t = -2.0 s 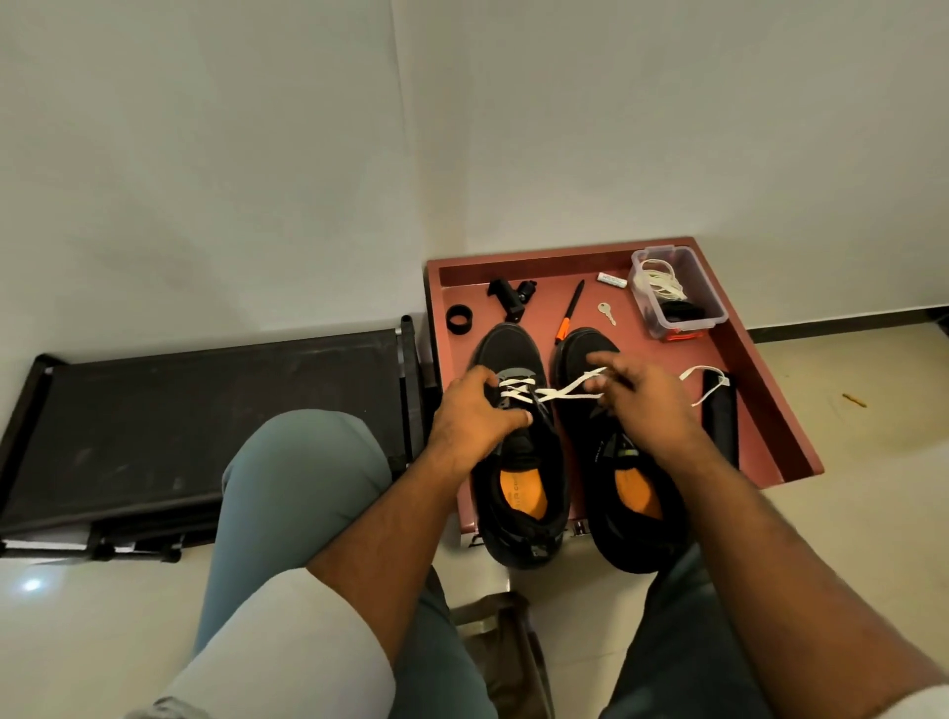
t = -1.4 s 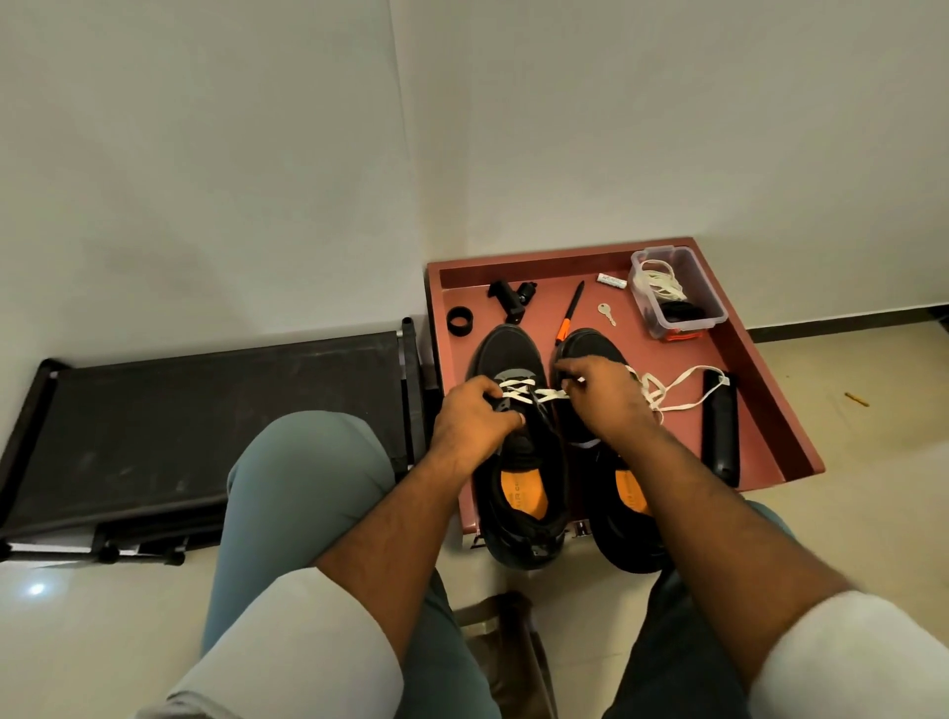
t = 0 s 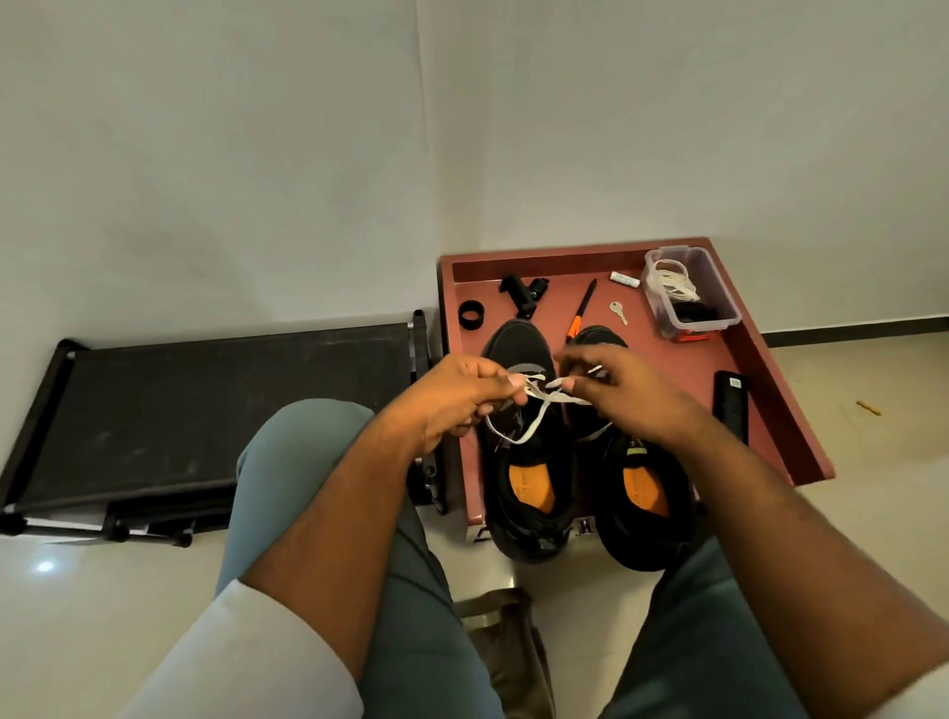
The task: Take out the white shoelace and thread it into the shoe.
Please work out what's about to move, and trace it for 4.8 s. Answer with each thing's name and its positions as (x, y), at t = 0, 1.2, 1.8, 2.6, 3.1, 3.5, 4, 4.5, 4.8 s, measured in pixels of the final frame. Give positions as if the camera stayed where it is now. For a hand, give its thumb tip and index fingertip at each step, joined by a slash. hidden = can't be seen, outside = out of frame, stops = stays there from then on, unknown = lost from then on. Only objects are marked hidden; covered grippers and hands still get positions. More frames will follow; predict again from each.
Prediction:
left hand: (524, 378)/(524, 400) (515, 365)/(504, 385) (482, 413)/(497, 401) (489, 412)/(493, 387) (485, 380)/(494, 376) (426, 311)/(427, 310) (348, 307)/(340, 300) (483, 381)/(487, 388) (414, 348)/(399, 330)
right hand: (563, 379)/(549, 360) (553, 373)/(544, 371) (525, 397)/(516, 398) (514, 399)/(509, 400) (518, 404)/(513, 400) (541, 426)/(551, 402) (557, 412)/(554, 396) (549, 413)/(546, 402) (560, 409)/(557, 397)

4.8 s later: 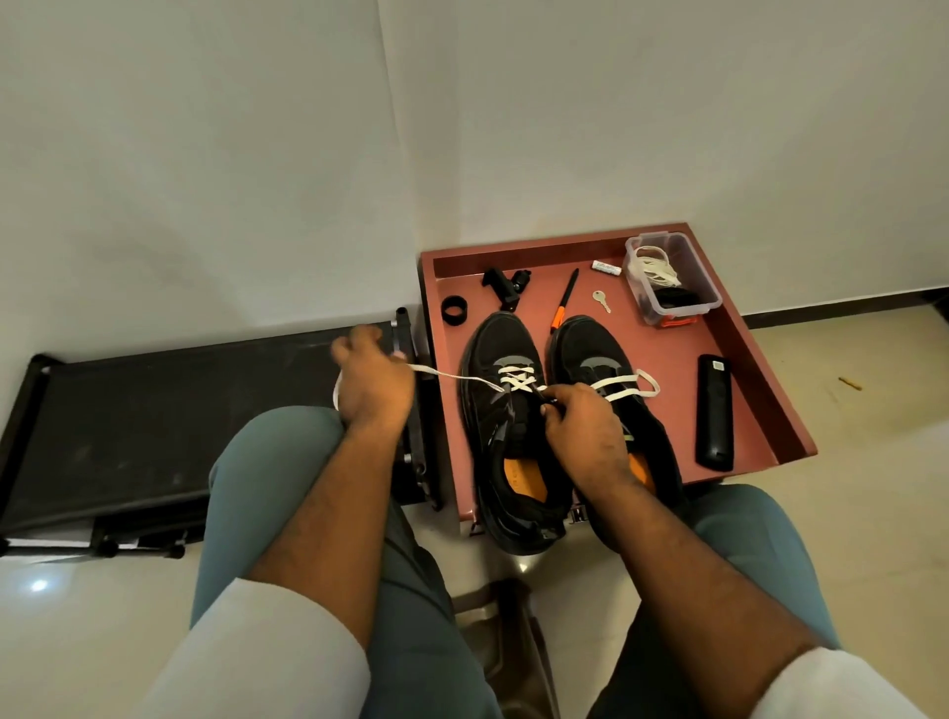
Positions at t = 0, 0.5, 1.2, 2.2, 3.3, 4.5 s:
white shoelace: (512, 383) (510, 382) (518, 383) (525, 386) (521, 390) (548, 392)
left hand: (396, 346)/(380, 329) (484, 391)/(484, 398) (509, 396)/(515, 329) (520, 399)/(521, 328) (509, 401)/(498, 326) (501, 383)/(461, 355)
right hand: (546, 400)/(542, 388) (537, 400)/(534, 391) (546, 396)/(534, 390) (540, 394)/(532, 398) (545, 406)/(543, 394) (620, 405)/(621, 399)

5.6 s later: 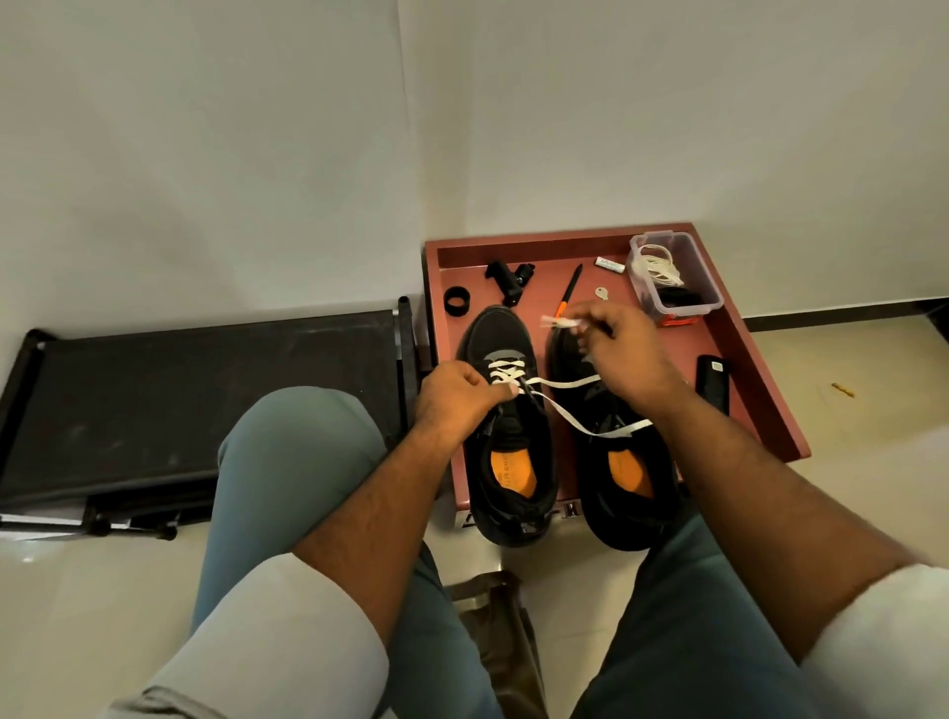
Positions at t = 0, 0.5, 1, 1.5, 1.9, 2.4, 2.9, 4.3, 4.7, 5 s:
white shoelace: (540, 383) (506, 381) (502, 382) (500, 380) (498, 388) (509, 386) (512, 384) (507, 385) (525, 390) (527, 389)
left hand: (514, 389)/(488, 398) (478, 398)/(480, 393) (474, 398)/(478, 391) (483, 384)/(484, 393) (387, 319)/(407, 322) (460, 389)/(464, 399) (496, 392)/(494, 386) (452, 370)/(470, 368) (525, 403)/(539, 325) (526, 400)/(544, 330)
right hand: (583, 329)/(559, 316) (509, 385)/(504, 388) (503, 394)/(507, 382) (501, 397)/(507, 389) (511, 411)/(502, 380) (534, 413)/(537, 407) (534, 412)/(535, 402) (537, 409)/(533, 397) stops

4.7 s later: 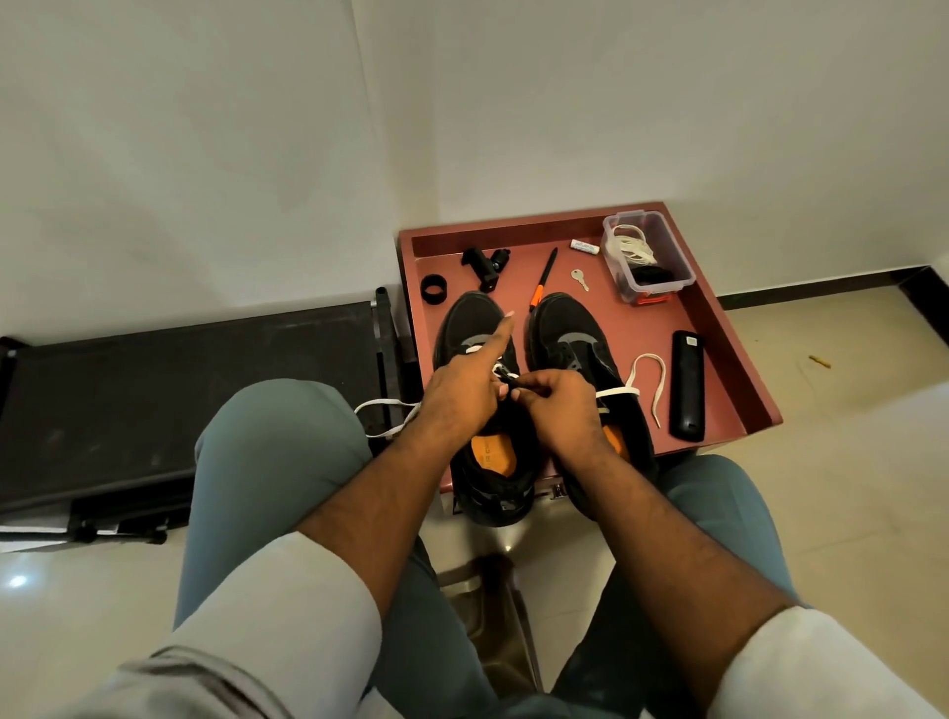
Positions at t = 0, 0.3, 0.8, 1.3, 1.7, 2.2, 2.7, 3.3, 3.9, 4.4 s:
white shoelace: (501, 372) (503, 371) (506, 372) (501, 373) (503, 373) (505, 378) (504, 376) (539, 382) (534, 383) (512, 382)
left hand: (502, 385)/(512, 307) (504, 382)/(517, 311) (501, 376)/(532, 320) (496, 391)/(517, 318) (490, 374)/(511, 315) (502, 392)/(510, 313) (503, 385)/(508, 321) (502, 390)/(512, 366) stops
right hand: (512, 392)/(508, 383) (512, 390)/(506, 379) (519, 376)/(506, 388) (513, 383)/(505, 385) (506, 379)/(499, 387) (518, 389)/(505, 384) (518, 381)/(512, 384) (647, 350)/(649, 325) (703, 372)/(703, 363) (542, 383)/(533, 385)

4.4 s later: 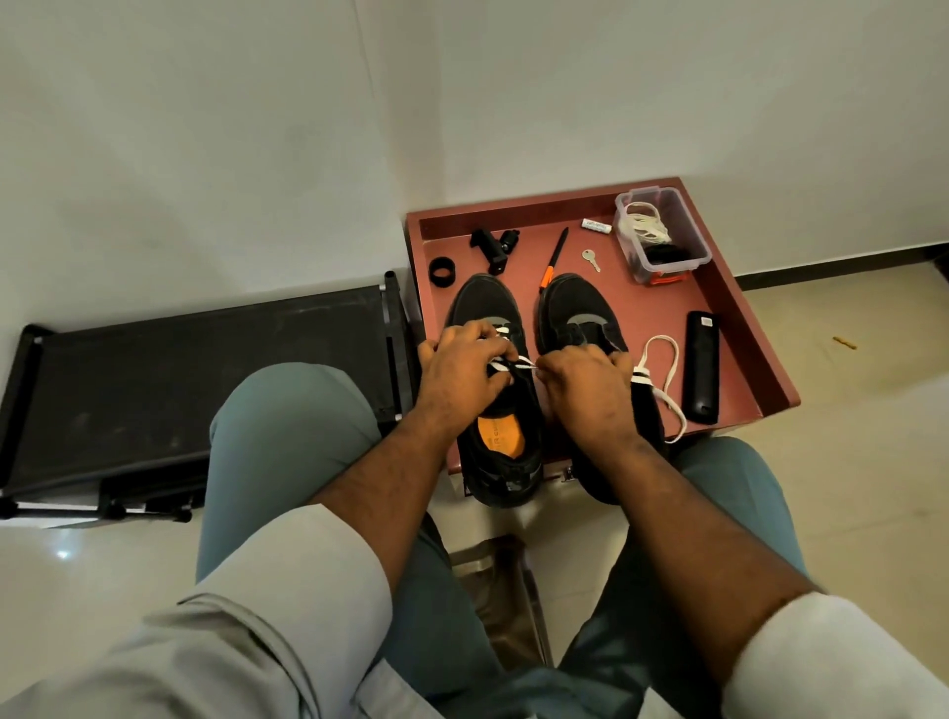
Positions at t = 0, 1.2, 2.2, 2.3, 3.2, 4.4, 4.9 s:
white shoelace: (519, 363) (532, 364) (501, 352) (504, 354) (488, 348) (491, 352) (487, 357)
left hand: (507, 376)/(514, 353) (522, 337)/(546, 331) (467, 362)/(468, 372) (480, 364)/(479, 375) (463, 394)/(473, 373) (472, 366)/(469, 356) (390, 296)/(368, 266)
right hand: (549, 364)/(540, 366) (529, 285)/(535, 316) (569, 337)/(560, 333) (544, 361)/(535, 324) (488, 367)/(484, 373) (512, 386)/(516, 367) (517, 382)/(520, 362)

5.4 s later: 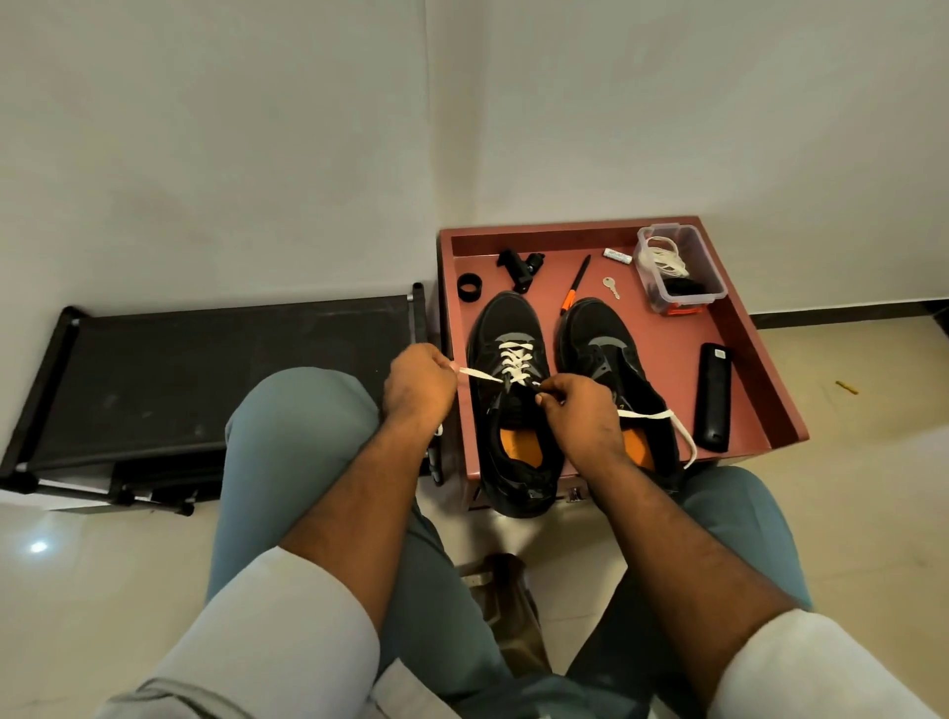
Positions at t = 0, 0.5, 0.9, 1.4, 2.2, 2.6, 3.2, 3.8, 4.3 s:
white shoelace: (513, 366) (521, 364) (538, 363) (527, 359) (528, 367) (554, 388) (552, 387) (554, 396) (566, 366)
left hand: (452, 360)/(453, 370) (504, 361)/(507, 296) (538, 369)/(543, 350) (543, 384)/(539, 388) (541, 396)/(536, 388) (522, 388)/(537, 365) (522, 395)/(538, 366) (532, 405)/(548, 383) (573, 371)/(566, 367)
right hand: (542, 392)/(538, 384) (547, 392)/(543, 389) (553, 389)/(548, 391) (554, 389)/(545, 392) (553, 384)/(552, 394) (799, 365)/(806, 356) (646, 365)/(635, 348) (592, 373)/(568, 362) (588, 333)/(574, 313)

